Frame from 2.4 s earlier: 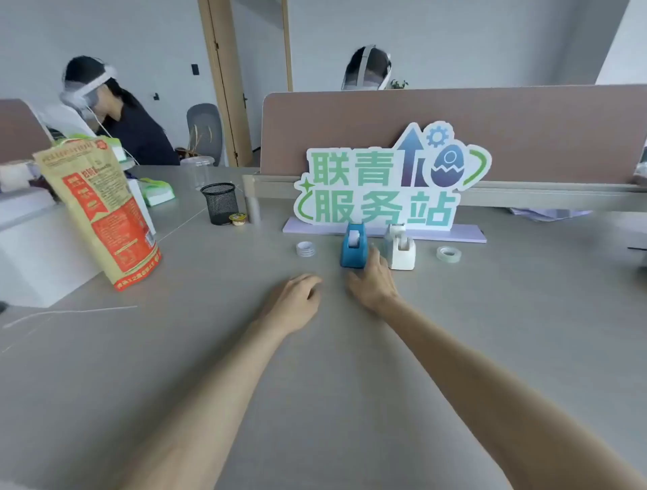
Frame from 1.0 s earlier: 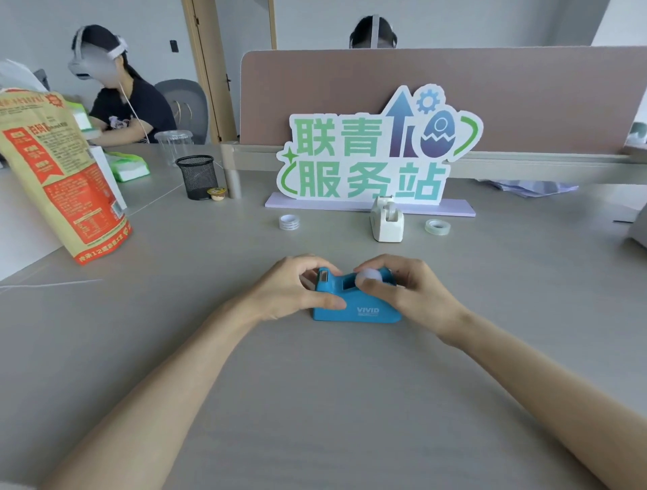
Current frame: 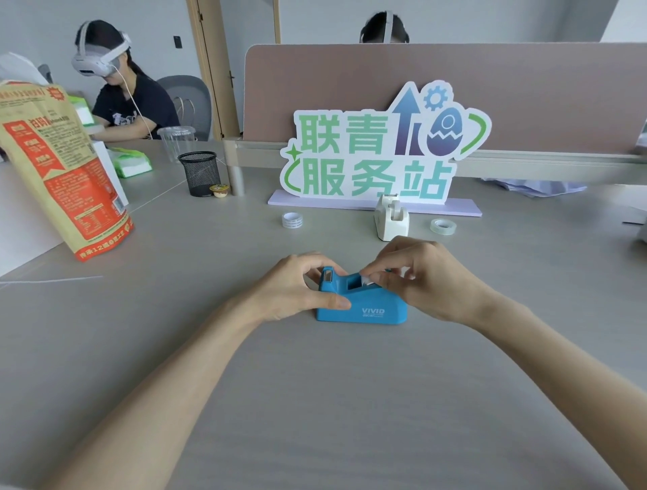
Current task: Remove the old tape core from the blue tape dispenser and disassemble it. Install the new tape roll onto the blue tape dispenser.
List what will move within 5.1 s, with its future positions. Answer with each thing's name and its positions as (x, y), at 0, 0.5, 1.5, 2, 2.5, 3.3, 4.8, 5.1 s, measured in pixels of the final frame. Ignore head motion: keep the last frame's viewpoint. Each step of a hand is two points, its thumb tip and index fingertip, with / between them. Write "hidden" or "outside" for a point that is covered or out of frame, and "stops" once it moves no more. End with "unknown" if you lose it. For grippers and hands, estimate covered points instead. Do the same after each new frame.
blue tape dispenser: (362, 301) (361, 304) (359, 260) stops
wide empty white tape core: (370, 279) (372, 279) (368, 281) (363, 282) (362, 288) (357, 296) (354, 300) (354, 300)
small white square spindle: hidden hidden (368, 283) (364, 283) (361, 288) (299, 259) (296, 267) (296, 266)
tape roll with printed label: (292, 220) (292, 220) (292, 220) (292, 220) (292, 220) (292, 220) (306, 213) (339, 259)
left hand: (350, 304)/(349, 278) (349, 303)/(347, 279) (343, 264)/(339, 235) (360, 285)/(358, 280) (354, 282)/(358, 280) (302, 266)/(299, 260) (303, 215)/(302, 220) (324, 244)/(330, 256)
right hand: (376, 275)/(360, 278) (386, 273)/(363, 279) (373, 270)/(368, 266) (372, 276)/(368, 272) (367, 290)/(362, 279) (361, 289)/(360, 296) (346, 239)/(335, 229) (350, 254)/(347, 236)

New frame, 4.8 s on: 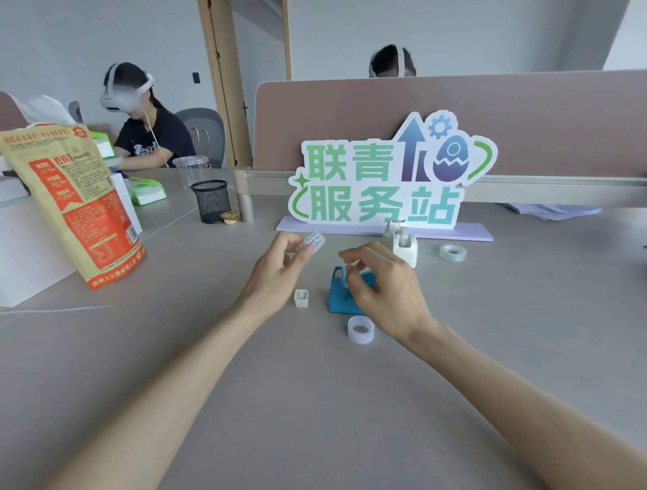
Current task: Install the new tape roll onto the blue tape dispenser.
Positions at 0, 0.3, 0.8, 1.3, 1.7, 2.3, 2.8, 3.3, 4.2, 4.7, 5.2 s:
small white square spindle: (301, 298) (302, 296) (302, 292) (340, 300) (344, 302) (346, 305) (348, 307) (352, 309) (348, 310) hidden hidden
tape roll with printed label: (312, 242) (345, 291) (346, 297) (367, 305) (363, 304) (358, 305) (351, 307) (352, 308) (350, 304) (356, 312) (363, 314)
left hand: (309, 245)/(308, 249) (330, 275)/(336, 288) (307, 301)/(303, 292) (347, 310)/(336, 296) (354, 314)/(348, 292) (355, 311)/(347, 281) (356, 317)/(347, 287) (345, 306)/(351, 300) (337, 285)/(361, 301) (346, 286)/(357, 297) (349, 301)/(352, 297)
right hand: (352, 270)/(341, 259) (356, 285)/(352, 267) (356, 295)/(353, 288) (367, 303)/(370, 298) (369, 303)/(369, 297) (361, 310)/(364, 302) (360, 311)/(363, 301) (364, 311)/(366, 295) (352, 313)/(356, 287) (353, 318)/(359, 283) (354, 319)/(360, 286)

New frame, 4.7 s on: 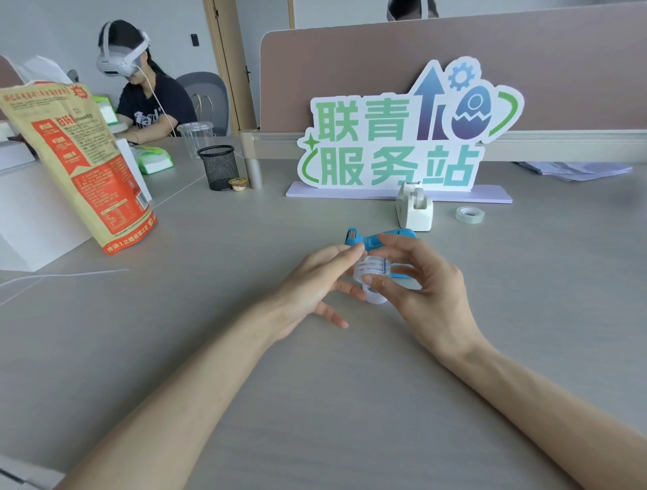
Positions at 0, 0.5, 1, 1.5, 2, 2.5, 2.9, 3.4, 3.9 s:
small white square spindle: hidden hidden hidden (370, 277) (382, 254) (389, 214) (390, 224) (399, 228) (399, 233)
tape roll with printed label: (372, 270) (380, 271) (381, 277) (371, 269) (382, 247) (388, 208) (390, 218) (399, 226) (399, 230)
left hand: (362, 243)/(372, 256) (365, 259)/(367, 256) (363, 268)/(363, 270) (345, 256)/(349, 262) (362, 239)/(360, 229) (370, 190)/(375, 206) (370, 216)/(371, 216) (370, 228)/(376, 227) (364, 229)/(367, 228)
right hand: (369, 277)/(375, 241) (369, 278)/(376, 244) (366, 284)/(369, 249) (370, 283)/(368, 259) (384, 251)/(382, 232) (391, 216)/(389, 196) (391, 226)/(391, 205) (400, 225)/(396, 211) (401, 229)/(394, 217)

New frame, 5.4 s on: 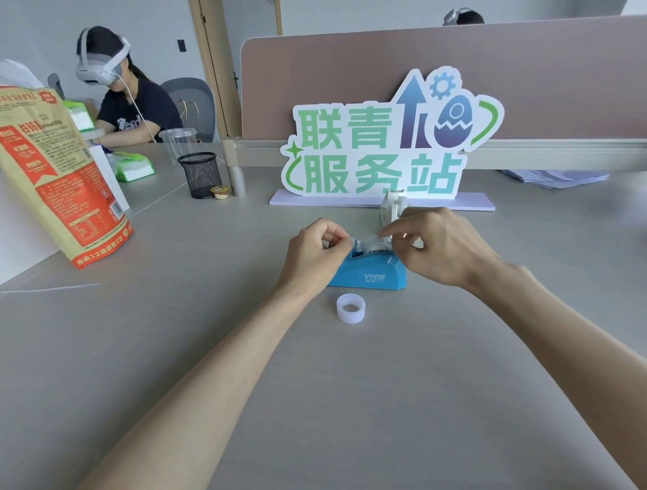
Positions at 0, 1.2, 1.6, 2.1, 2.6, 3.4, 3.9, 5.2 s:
left hand: (345, 238)/(347, 239) (338, 234)/(343, 236) (324, 231)/(329, 233) (308, 239)/(314, 244) (306, 242)/(313, 246) (305, 239)/(309, 239) (304, 246)/(308, 249) (306, 248)/(324, 248)
right hand: (403, 237)/(377, 232) (380, 241)/(369, 239) (379, 243)/(366, 237) (380, 241)/(364, 236) (380, 242)/(363, 238) (380, 243)/(363, 240) (379, 243)/(362, 240) (379, 244)/(374, 219)

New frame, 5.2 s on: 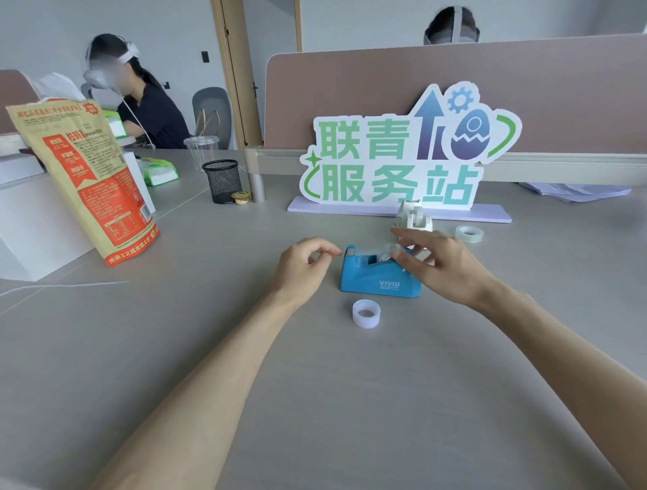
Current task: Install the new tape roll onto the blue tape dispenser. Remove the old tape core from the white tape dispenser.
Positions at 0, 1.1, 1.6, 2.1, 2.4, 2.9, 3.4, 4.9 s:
blue tape dispenser: (380, 276) (364, 256) (350, 226) stops
white tape dispenser: (413, 218) (413, 218) (413, 218) (413, 218) (413, 218) (413, 218) (413, 218) (438, 311)
wide empty white tape core: (366, 313) (366, 313) (366, 313) (366, 313) (366, 313) (366, 313) (319, 249) (323, 224)
tape roll with printed label: (388, 254) (366, 247) (349, 215) (350, 209) stops
thin translucent tape core: hidden hidden (418, 216) (418, 216) (418, 216) (418, 216) (418, 216) (455, 288)
left hand: (324, 254)/(341, 254) (363, 277)/(350, 254) (339, 238)/(336, 235) (336, 240)/(335, 234) (340, 256)/(347, 251) (385, 283)/(377, 285) (324, 252)/(315, 256) (414, 314)/(413, 281)
right hand: (395, 253)/(390, 228) (373, 279)/(368, 258) (348, 239)/(366, 234) (361, 236)/(370, 239) (401, 256)/(400, 256) (413, 248)/(411, 254) (404, 260)/(406, 257) (448, 288)/(445, 275)

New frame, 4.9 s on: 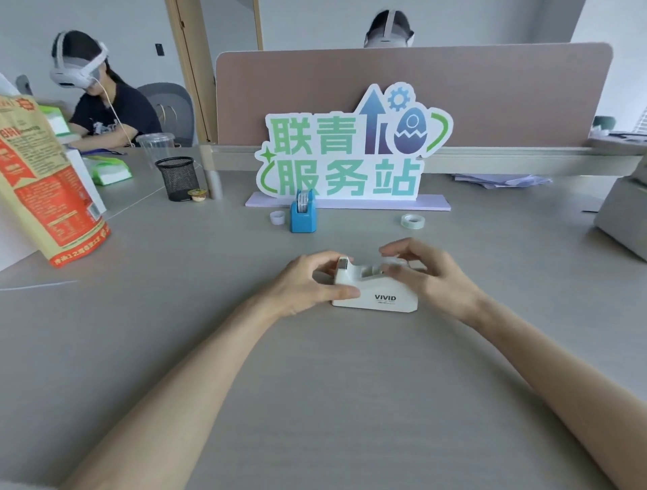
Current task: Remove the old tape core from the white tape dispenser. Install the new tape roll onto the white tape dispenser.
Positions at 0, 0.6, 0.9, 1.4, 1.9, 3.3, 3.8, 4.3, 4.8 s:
white tape dispenser: (375, 288) (378, 288) (383, 267) (385, 251) stops
thin translucent tape core: (390, 267) (396, 259) (400, 242) (390, 261) (395, 262) (430, 262) (430, 262) (430, 262) hidden
small white square spindle: hidden (396, 263) (401, 246) (390, 281) (377, 275) (375, 278) (375, 278) (375, 278) (371, 271)
clear greenish tape roll: (412, 221) (412, 221) (412, 221) (412, 221) (412, 221) (412, 221) (416, 225) (419, 230) (411, 256)
left hand: (356, 293)/(355, 264) (365, 286)/(359, 262) (370, 262)/(363, 245) (371, 258)/(372, 250) (386, 281)/(364, 267) (385, 216)/(389, 217) (388, 211)/(387, 221) (385, 248)/(372, 253) (383, 270)/(365, 266)
right hand: (383, 267)/(380, 256) (401, 248)/(390, 249) (410, 231)/(401, 226) (390, 269)/(394, 262) (396, 270)/(401, 260) (446, 239)/(431, 233) (408, 223)/(411, 224) (419, 237)/(422, 244) (420, 248)/(414, 267)

